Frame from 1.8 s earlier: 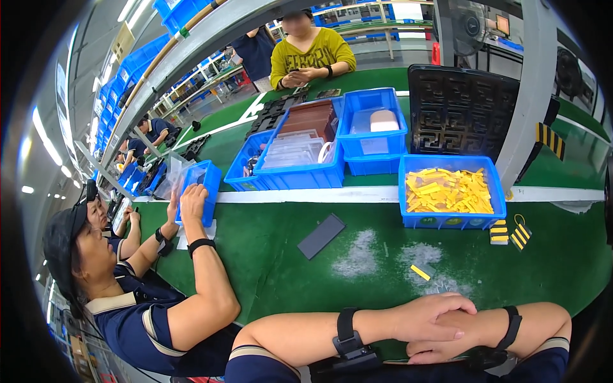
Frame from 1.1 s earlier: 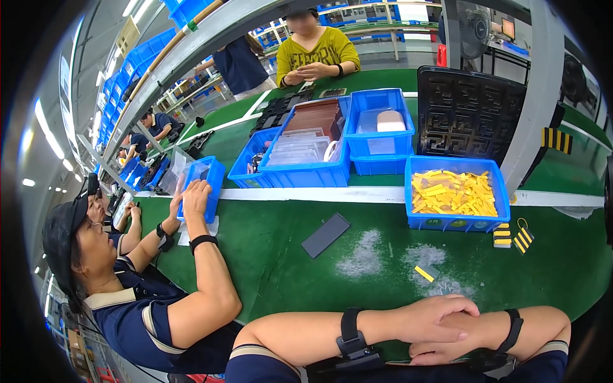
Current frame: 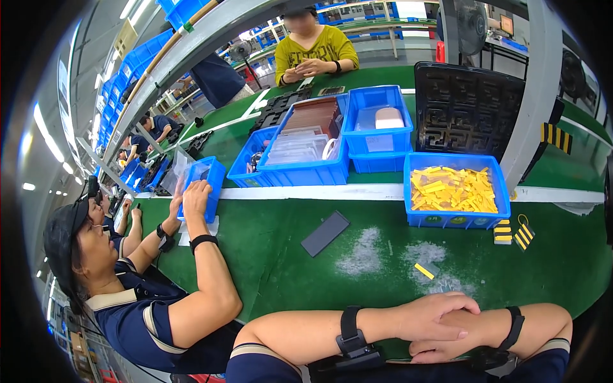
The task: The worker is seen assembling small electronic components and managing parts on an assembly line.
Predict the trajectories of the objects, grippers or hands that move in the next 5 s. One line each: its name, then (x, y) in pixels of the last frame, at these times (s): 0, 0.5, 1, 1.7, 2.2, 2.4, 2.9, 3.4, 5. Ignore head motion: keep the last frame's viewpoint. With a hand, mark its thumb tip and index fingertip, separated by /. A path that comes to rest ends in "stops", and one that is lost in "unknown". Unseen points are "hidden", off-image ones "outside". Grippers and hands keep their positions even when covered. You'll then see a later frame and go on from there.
right hand: (416, 361)/(417, 355) (416, 360)/(417, 354) (416, 360)/(418, 354) (415, 360)/(417, 357) (414, 362)/(417, 355) (413, 363)/(411, 356) (414, 362)/(410, 356) (418, 361)/(389, 366) (411, 362)/(401, 359)

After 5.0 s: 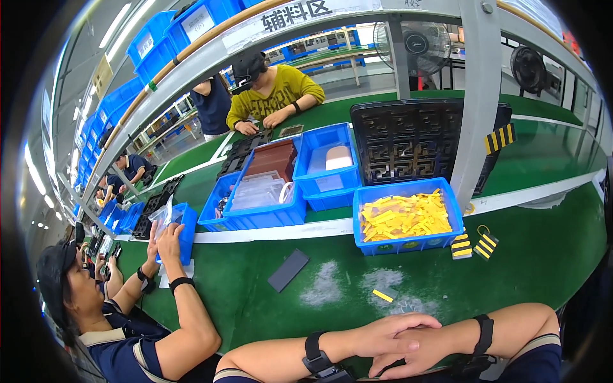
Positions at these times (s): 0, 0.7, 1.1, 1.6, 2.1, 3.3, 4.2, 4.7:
left hand: (419, 345)/(438, 326) (417, 346)/(436, 326) (417, 341)/(434, 325) (416, 334)/(434, 327) (416, 330)/(431, 323) (411, 343)/(430, 324) (412, 352)/(433, 327) (416, 350)/(435, 325)
right hand: (385, 377)/(376, 376) (380, 374)/(363, 373) (380, 375)/(364, 373) (379, 376)/(366, 377) (376, 371)/(365, 370) (373, 369)/(369, 369) (376, 369)/(371, 368) (381, 371)/(376, 371)

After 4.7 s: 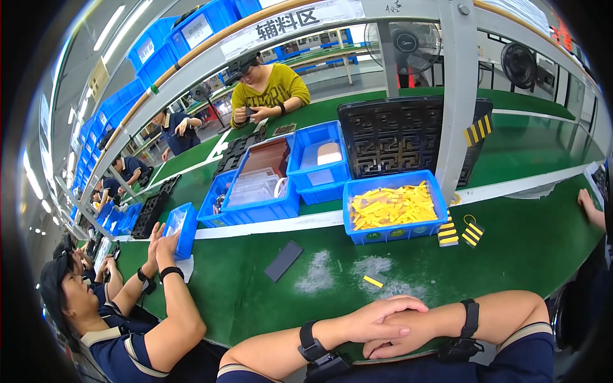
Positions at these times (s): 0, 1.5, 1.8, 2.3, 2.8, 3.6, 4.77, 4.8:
left hand: (407, 333)/(425, 309) (402, 340)/(413, 313) (398, 338)/(408, 313) (397, 340)/(412, 315) (403, 340)/(412, 314) (385, 312)/(401, 303) (397, 341)/(409, 321) (400, 339)/(409, 322)
right hand: (376, 356)/(371, 356) (362, 355)/(357, 354) (361, 354)/(362, 354) (362, 356)/(363, 354) (358, 356)/(359, 354) (410, 325)/(407, 319) (548, 177)/(558, 173) (548, 177)/(558, 173)

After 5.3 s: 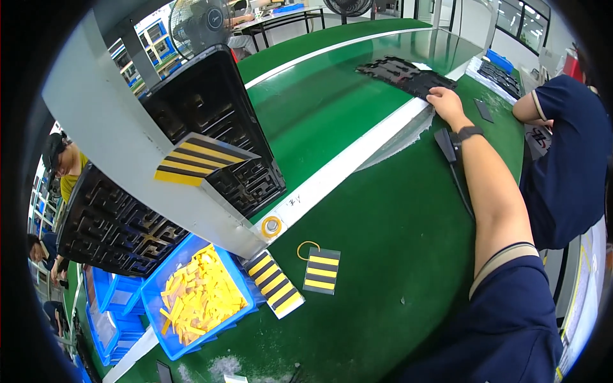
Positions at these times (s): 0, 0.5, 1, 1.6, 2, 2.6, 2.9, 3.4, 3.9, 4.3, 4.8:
black plastic tray with white label: (407, 79) (435, 209) (421, 227) (117, 339) (127, 336) (86, 332) (87, 355) hidden hidden hidden hidden
left hand: outside outside outside outside/(126, 371) (144, 377)/(145, 366) (114, 360)/(114, 346) (111, 374)/(106, 354) (117, 353)/(125, 343) outside/(259, 377) outside/(282, 379) outside
right hand: (428, 98)/(433, 91) (498, 208)/(501, 198) (524, 254)/(523, 236) (255, 373)/(208, 305) (252, 329)/(235, 300) outside/(212, 375) outside outside outside outside outside

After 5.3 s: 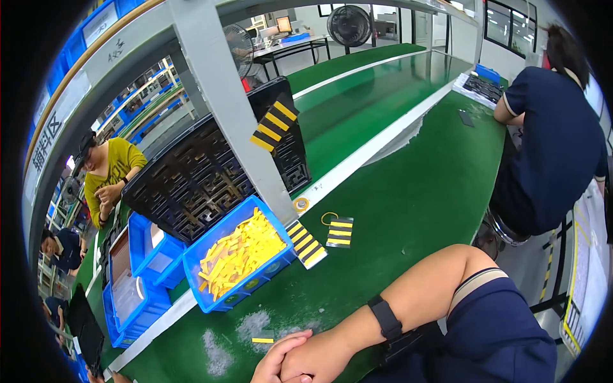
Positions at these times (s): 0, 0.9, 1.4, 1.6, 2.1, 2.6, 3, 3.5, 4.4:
left hand: (315, 380)/(306, 339) (318, 382)/(311, 340) (321, 371)/(316, 329) (323, 371)/(315, 327) (324, 368)/(317, 324) (325, 365)/(317, 322) (325, 369)/(318, 323) (326, 370)/(319, 324) (330, 377)/(321, 328)
right hand: outside outside outside/(316, 382) outside/(321, 380) outside/(319, 378) outside/(320, 376) outside/(316, 381) outside outside

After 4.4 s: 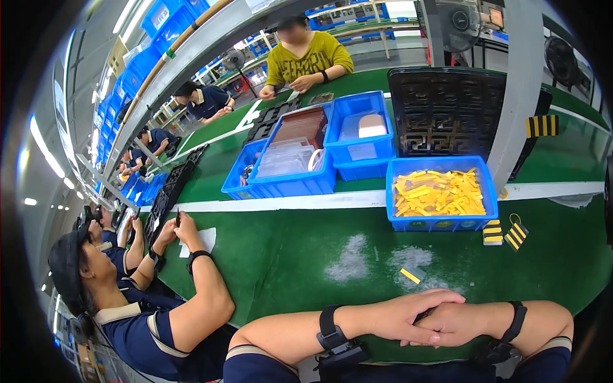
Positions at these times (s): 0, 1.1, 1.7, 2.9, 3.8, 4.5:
small blue bin with pale film pieces: (359, 127) (359, 127) (322, 107) (304, 122) stops
left hand: (434, 342)/(460, 298) (350, 158)/(347, 140) (323, 141)/(316, 131) (378, 149)/(362, 148) (356, 156)/(361, 132) (352, 157)/(365, 130)
right hand: (419, 345)/(407, 347) (416, 332)/(401, 334) (426, 323)/(407, 327) (420, 328)/(403, 330) (409, 336)/(394, 337) (407, 336)/(392, 337)

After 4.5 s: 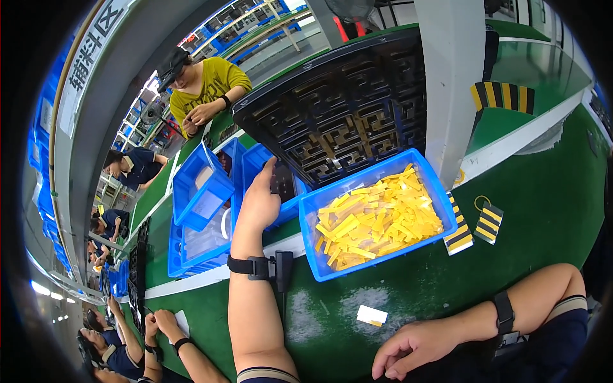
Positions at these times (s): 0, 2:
left hand: (269, 196)/(273, 160) (268, 193)/(260, 161)

